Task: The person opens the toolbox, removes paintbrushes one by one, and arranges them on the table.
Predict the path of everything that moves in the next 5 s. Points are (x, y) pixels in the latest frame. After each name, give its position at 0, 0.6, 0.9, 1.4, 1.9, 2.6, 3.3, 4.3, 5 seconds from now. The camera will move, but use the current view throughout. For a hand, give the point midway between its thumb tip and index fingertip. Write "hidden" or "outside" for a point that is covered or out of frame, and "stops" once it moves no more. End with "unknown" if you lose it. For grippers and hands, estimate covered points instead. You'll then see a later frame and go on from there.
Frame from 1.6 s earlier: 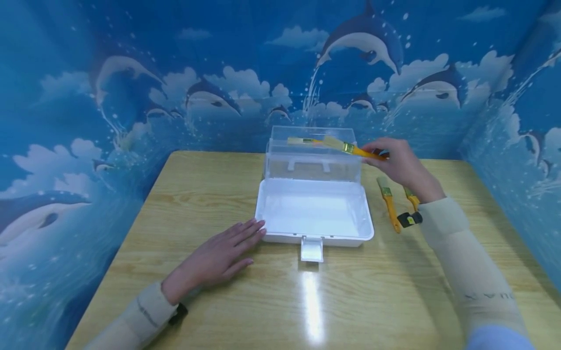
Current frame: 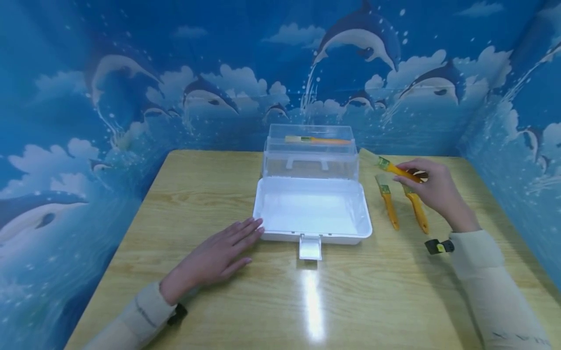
small paintbrush with orange handle: (391, 167) (403, 174) (408, 178) (409, 186) (412, 191) (417, 194) (429, 193) (434, 202) (434, 203)
right hand: (395, 174) (405, 179) (409, 183) (410, 191) (414, 194) (420, 198) (430, 198) (435, 210) (436, 212)

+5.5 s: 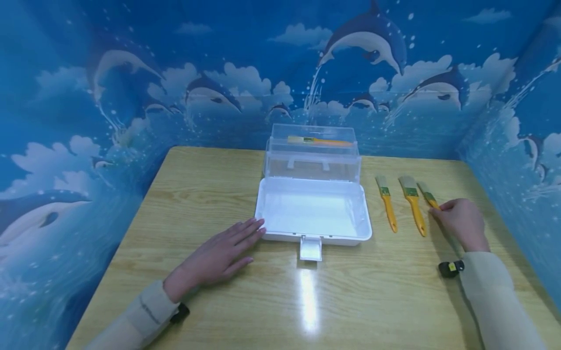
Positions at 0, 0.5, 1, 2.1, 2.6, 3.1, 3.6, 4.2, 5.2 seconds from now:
right hand: (435, 212) (435, 210) (437, 212) (437, 213) (438, 212) (434, 206) (419, 199) (396, 192) (370, 174)

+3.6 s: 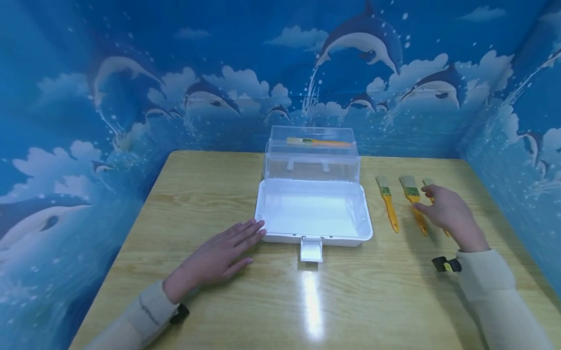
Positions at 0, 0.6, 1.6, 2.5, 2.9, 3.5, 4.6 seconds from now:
right hand: (419, 198) (396, 191) (370, 173) (333, 146) (324, 142) stops

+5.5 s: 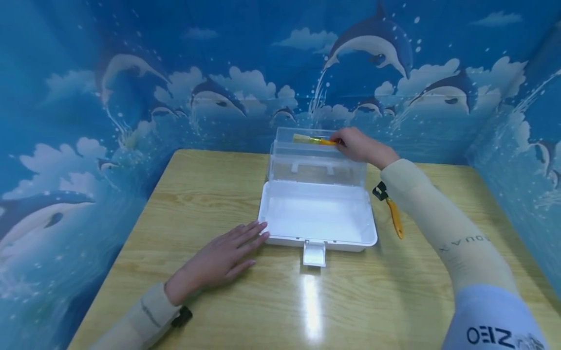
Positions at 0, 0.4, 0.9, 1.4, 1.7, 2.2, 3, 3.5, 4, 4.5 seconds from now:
small paintbrush with orange handle: (323, 141) (324, 136) (326, 134) (336, 129) (340, 131) (348, 136) (360, 145) (368, 152) (374, 158) (385, 165)
right hand: (330, 144) (332, 140) (333, 141) (343, 139) (347, 143) (355, 147) (367, 156) (375, 161) (381, 167) (392, 174)

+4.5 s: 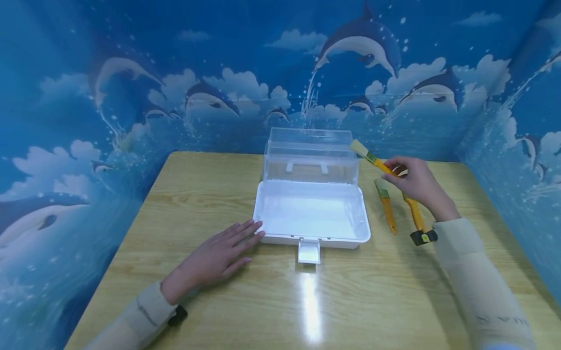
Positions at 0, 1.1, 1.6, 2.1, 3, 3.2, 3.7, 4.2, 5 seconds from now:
small paintbrush with orange handle: (377, 162) (401, 178) (412, 184) (421, 190) (434, 199) (437, 199) (448, 202) (454, 203) (455, 206)
right hand: (383, 171) (405, 187) (416, 192) (424, 199) (437, 208) (439, 209) (449, 210) (455, 212) (460, 216)

